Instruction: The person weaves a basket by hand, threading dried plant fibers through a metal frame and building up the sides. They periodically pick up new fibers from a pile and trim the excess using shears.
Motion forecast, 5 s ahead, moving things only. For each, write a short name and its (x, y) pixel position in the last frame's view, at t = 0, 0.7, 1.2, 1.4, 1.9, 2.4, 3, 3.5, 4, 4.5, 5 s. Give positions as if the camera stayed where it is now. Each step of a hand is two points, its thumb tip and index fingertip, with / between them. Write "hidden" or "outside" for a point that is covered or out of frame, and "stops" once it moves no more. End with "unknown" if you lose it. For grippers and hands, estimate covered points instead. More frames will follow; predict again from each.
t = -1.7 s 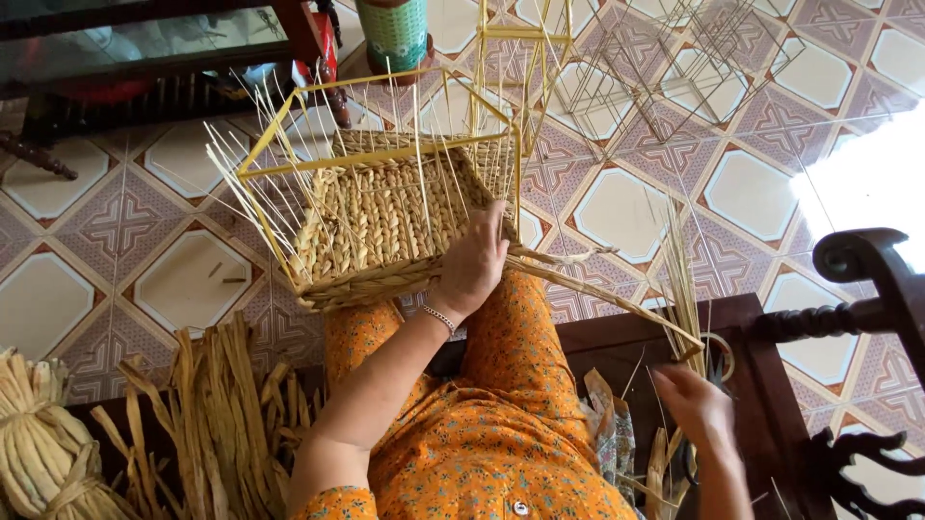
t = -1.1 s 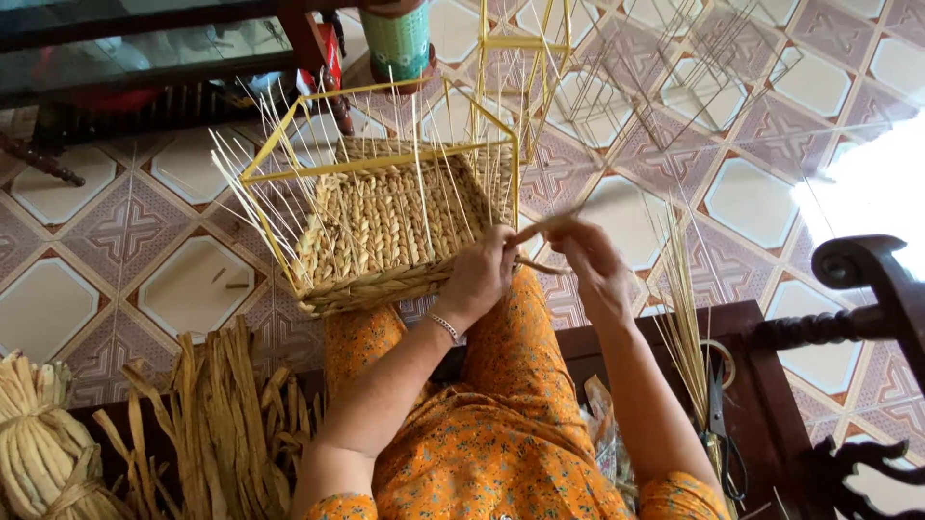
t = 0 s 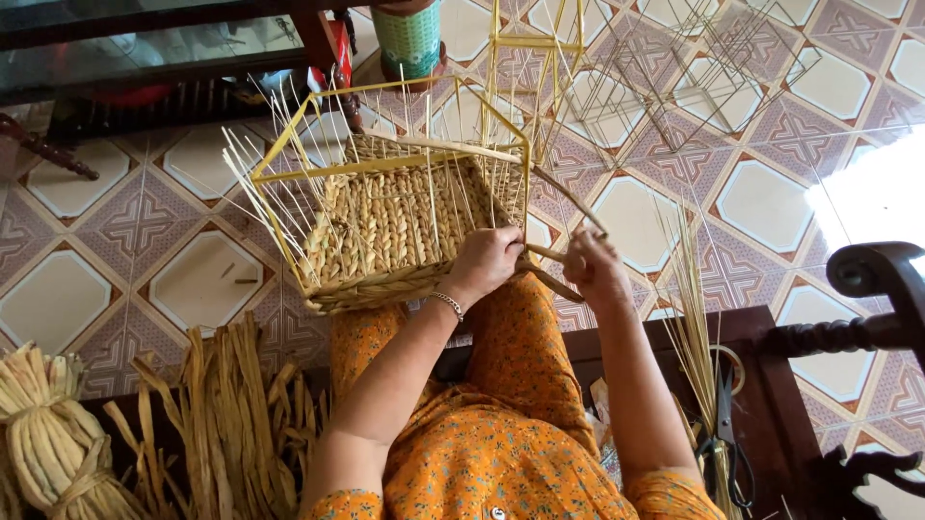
woven basket on yellow metal frame: (396, 220) (399, 221) (400, 215) (399, 212) (400, 214) (401, 213) (396, 217) (397, 218) (402, 213) (414, 213) (404, 216)
long dried fiber strand: (542, 176) (544, 197) (559, 275) (415, 247) (420, 279) (425, 336) (420, 334) (426, 371) (436, 366) (438, 375) (466, 353)
short dried fiber strand: (556, 286) (559, 291) (575, 264) (582, 253) (600, 223) (559, 190) (507, 228) hidden hidden hidden hidden
left hand: (523, 243)/(521, 252) (531, 248)/(518, 257) (547, 268)/(542, 237) (523, 249)/(525, 243) (503, 247)/(515, 245) (524, 283)/(529, 269) (506, 240)/(498, 209) (518, 247)/(506, 201) (464, 262)/(463, 260) (289, 310)/(299, 317) (254, 373)/(249, 367)
right hand: (597, 229)/(585, 238) (600, 253)/(586, 253) (605, 275)/(585, 290) (516, 308)/(520, 263) (538, 241)/(539, 233) (534, 226)/(535, 221) (530, 229)/(514, 234) (525, 226)/(515, 238) (524, 227)/(521, 227) (539, 221)/(537, 214) (532, 224)/(538, 220)

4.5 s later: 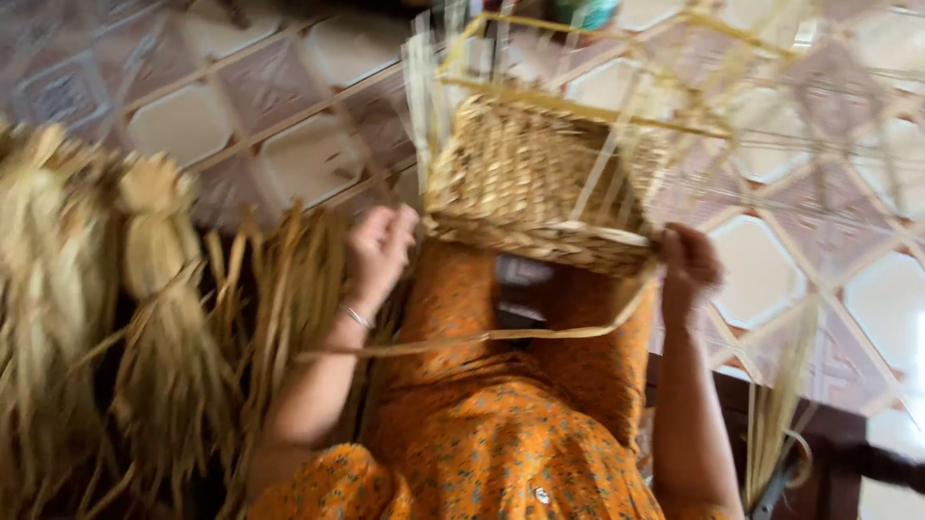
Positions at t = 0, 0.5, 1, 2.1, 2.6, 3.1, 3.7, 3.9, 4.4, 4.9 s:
long dried fiber strand: (499, 335) (532, 327) (532, 324) (573, 337) (517, 295) (559, 268) (439, 211) (449, 225) (459, 259) (529, 144)
dried fiber strand: hidden hidden (320, 319) (436, 234) (427, 257) (484, 275) (546, 295) (540, 296) hidden hidden
left hand: (406, 214)/(409, 224) (328, 257)/(325, 250) (436, 242)/(433, 233) (615, 316)/(634, 310) (604, 228)/(618, 229) (609, 258)/(617, 243) (549, 247)/(551, 232) (533, 246)/(530, 240) (549, 255)/(563, 242) (600, 232)/(613, 204)
right hand: (671, 234)/(672, 227) (663, 234)/(671, 233) (671, 234)/(692, 226) (646, 246)/(648, 236) (651, 251)/(649, 248) (650, 241)/(643, 243) (636, 243)/(639, 260) (642, 241)/(646, 242) (629, 256)/(627, 231) (635, 252)/(638, 242)

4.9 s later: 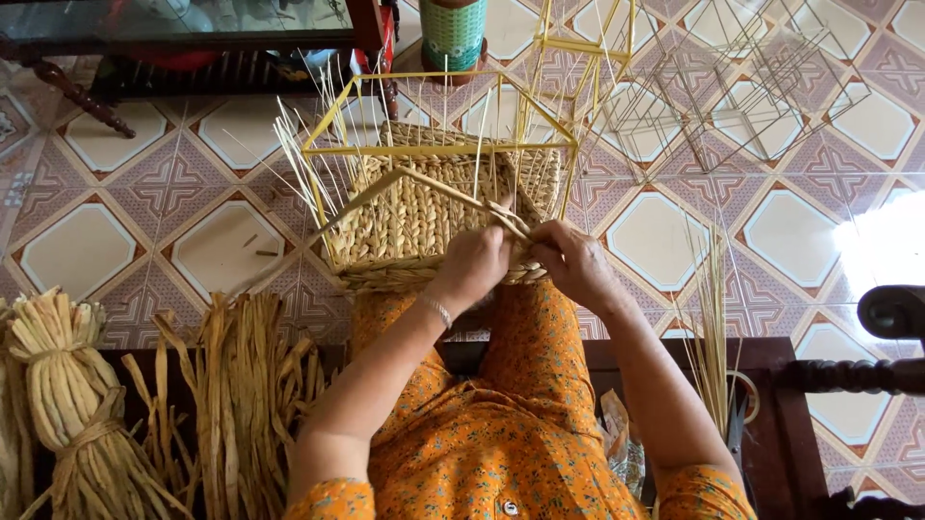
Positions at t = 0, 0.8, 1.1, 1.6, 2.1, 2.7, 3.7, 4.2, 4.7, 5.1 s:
long dried fiber strand: (412, 176) (373, 269) (374, 292) (373, 292) hidden hidden hidden hidden hidden hidden
dried fiber strand: hidden (467, 313) (466, 316) (489, 283) (308, 229) (326, 176) (468, 265) (334, 312) (390, 241) (384, 254)
left hand: (504, 237)/(507, 208) (460, 255)/(477, 238) (456, 255)/(461, 252) (479, 301)/(469, 278) (471, 241)/(469, 234) (475, 245)/(487, 252) (465, 278)/(460, 268) (472, 247)/(472, 222) (443, 237)/(462, 251) (468, 279)/(458, 243)
right hand: (535, 246)/(535, 237) (524, 253)/(516, 243) (528, 237)/(535, 243) (526, 239)/(526, 239) (509, 251)/(503, 239) (519, 239)/(516, 233) (495, 245)/(486, 238) (499, 242)/(498, 237) (503, 234)/(500, 231) (480, 250)/(477, 245)

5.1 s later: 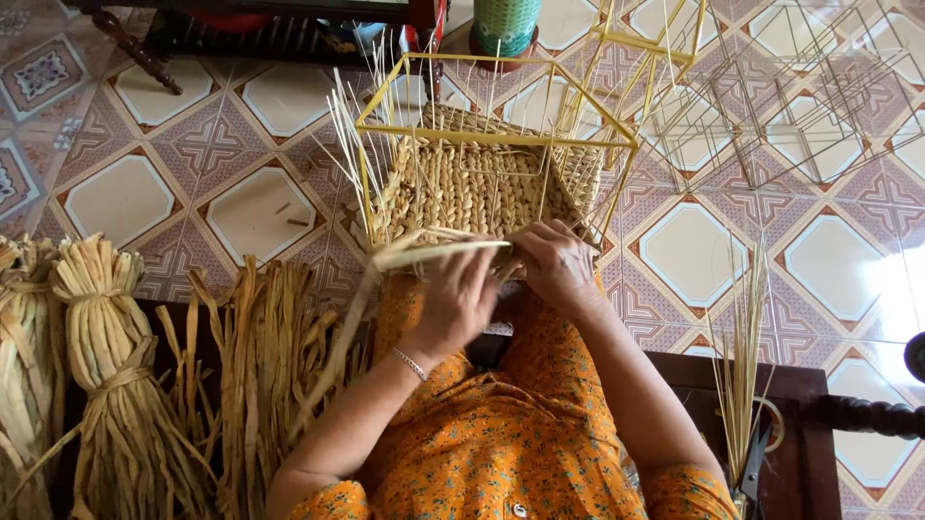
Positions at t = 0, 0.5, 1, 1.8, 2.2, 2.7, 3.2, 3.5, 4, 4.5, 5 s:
woven basket on yellow metal frame: (471, 191) (486, 188) (504, 189) (502, 196) stops
dried fiber strand: (419, 238) (356, 306) (370, 299) hidden hidden hidden (458, 312) (435, 334) (426, 339) (434, 334) (463, 309)
flat dried fiber strand: hidden hidden hidden hidden hidden hidden hidden hidden hidden (329, 299) (361, 303)
left hand: (501, 273)/(496, 236) (496, 245)/(493, 241) (520, 309)/(533, 267) (515, 227)/(527, 199) (522, 236)/(516, 229) (496, 273)/(487, 261) (434, 271)/(427, 281) (359, 278)/(367, 266) (284, 339)/(279, 340) (308, 322)/(312, 317) (453, 275)/(445, 272)
right hand: (514, 246)/(512, 241) (531, 232)/(535, 240) (556, 225)/(582, 205) (537, 234)/(539, 223) (534, 238)/(534, 224) (525, 233)/(532, 233) (523, 235)/(529, 227) (523, 234)/(529, 226) (525, 233)/(528, 221) (537, 233)/(536, 220) (540, 249)/(537, 230)

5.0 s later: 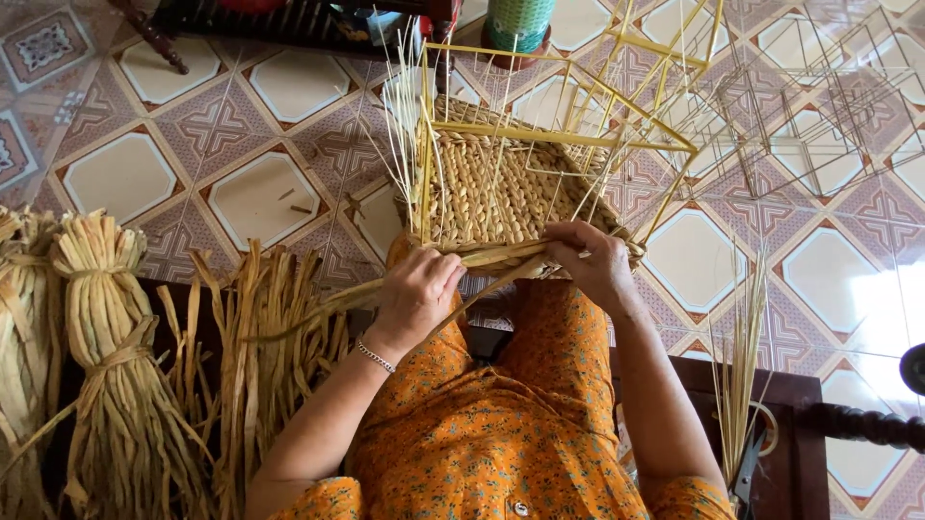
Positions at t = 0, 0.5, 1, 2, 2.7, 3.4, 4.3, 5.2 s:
dried fiber strand: (470, 303) (498, 290) (359, 224) (407, 238) (472, 297) hidden hidden (457, 303)
flat dried fiber strand: (369, 292) (409, 286) (366, 303) (383, 331) (473, 265) (333, 281) (424, 141) (361, 294)
left hand: (462, 268)/(454, 265) (482, 311)/(478, 299) (481, 241)/(482, 231) (527, 273)/(523, 269) (460, 264)/(458, 262) (461, 257)/(469, 250) (484, 237)/(491, 248) (437, 253)/(436, 250)
right hand: (551, 247)/(548, 227) (539, 240)/(539, 242) (528, 249)/(525, 243) (522, 250)/(519, 242) (531, 235)/(533, 239) (502, 259)/(496, 241) (520, 247)/(523, 242) (522, 236)/(524, 239)

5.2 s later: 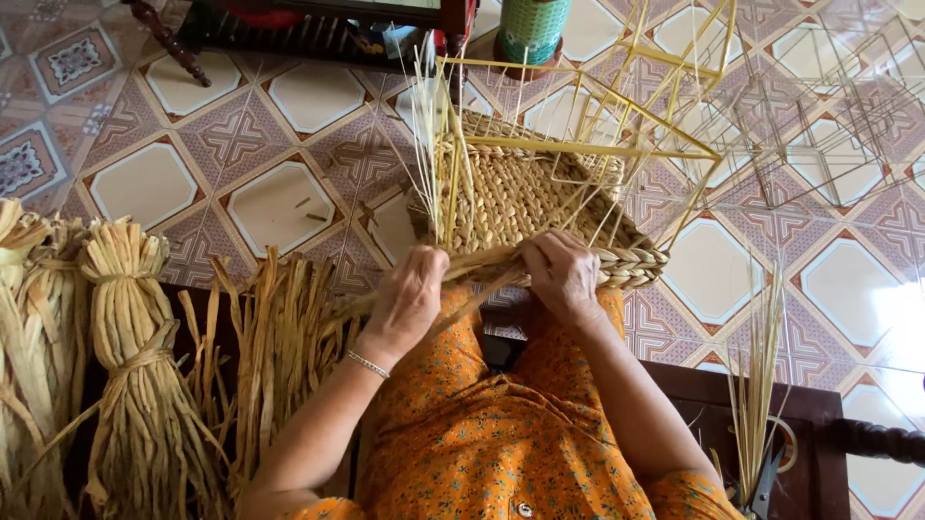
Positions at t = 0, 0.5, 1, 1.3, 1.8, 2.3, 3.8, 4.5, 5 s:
dried fiber strand: (462, 309) (482, 315) (470, 334) (474, 342) (403, 220) (483, 189) hidden hidden hidden
flat dried fiber strand: (369, 300) (388, 298) (377, 297) (391, 297) (378, 303) (419, 276) (458, 283) (396, 256) (410, 258)
left hand: (443, 260)/(443, 257) (467, 268)/(472, 262) (467, 276)/(452, 279) (492, 318)/(510, 294) (490, 258)/(490, 246) (497, 271)/(505, 270) (458, 306)/(456, 301) (486, 247)/(489, 229) (498, 296)/(499, 272)
right hand: (527, 242)/(529, 246) (535, 248)/(538, 249) (528, 245)/(535, 246) (528, 240)/(542, 221) (522, 254)/(521, 248) (527, 246)/(523, 239) (494, 261)/(487, 253) (502, 263)/(499, 249) (495, 255)/(494, 253)

